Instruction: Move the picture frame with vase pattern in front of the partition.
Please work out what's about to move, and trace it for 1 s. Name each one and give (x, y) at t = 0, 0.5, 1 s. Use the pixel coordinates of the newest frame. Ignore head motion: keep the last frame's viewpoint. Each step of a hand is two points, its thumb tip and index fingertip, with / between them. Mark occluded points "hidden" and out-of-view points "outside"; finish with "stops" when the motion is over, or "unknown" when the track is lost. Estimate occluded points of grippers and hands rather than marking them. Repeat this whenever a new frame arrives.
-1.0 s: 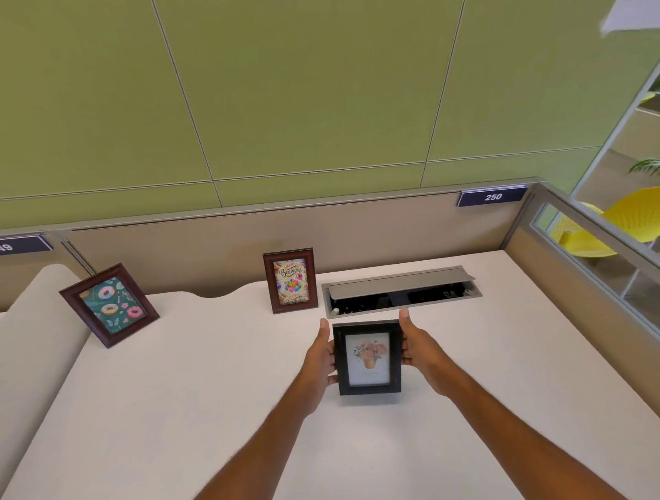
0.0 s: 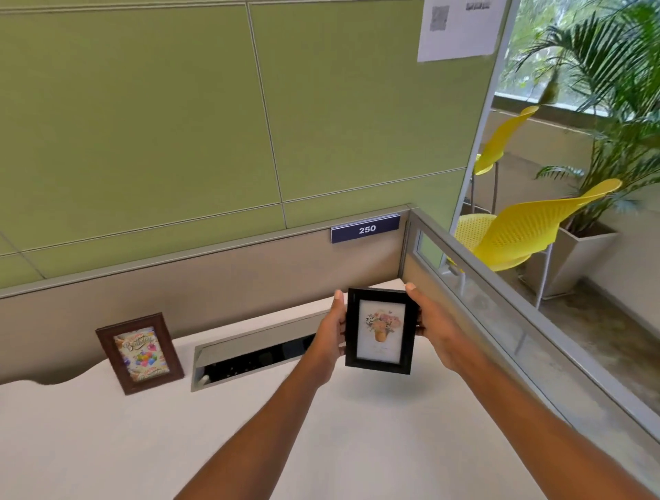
black picture frame with flower vase print: (381, 330) (399, 288) (395, 283)
left hand: (344, 292)/(366, 307) (371, 254)/(382, 275) (364, 253)/(381, 272)
right hand: (409, 285)/(395, 299) (422, 251)/(412, 265) (411, 252)/(403, 265)

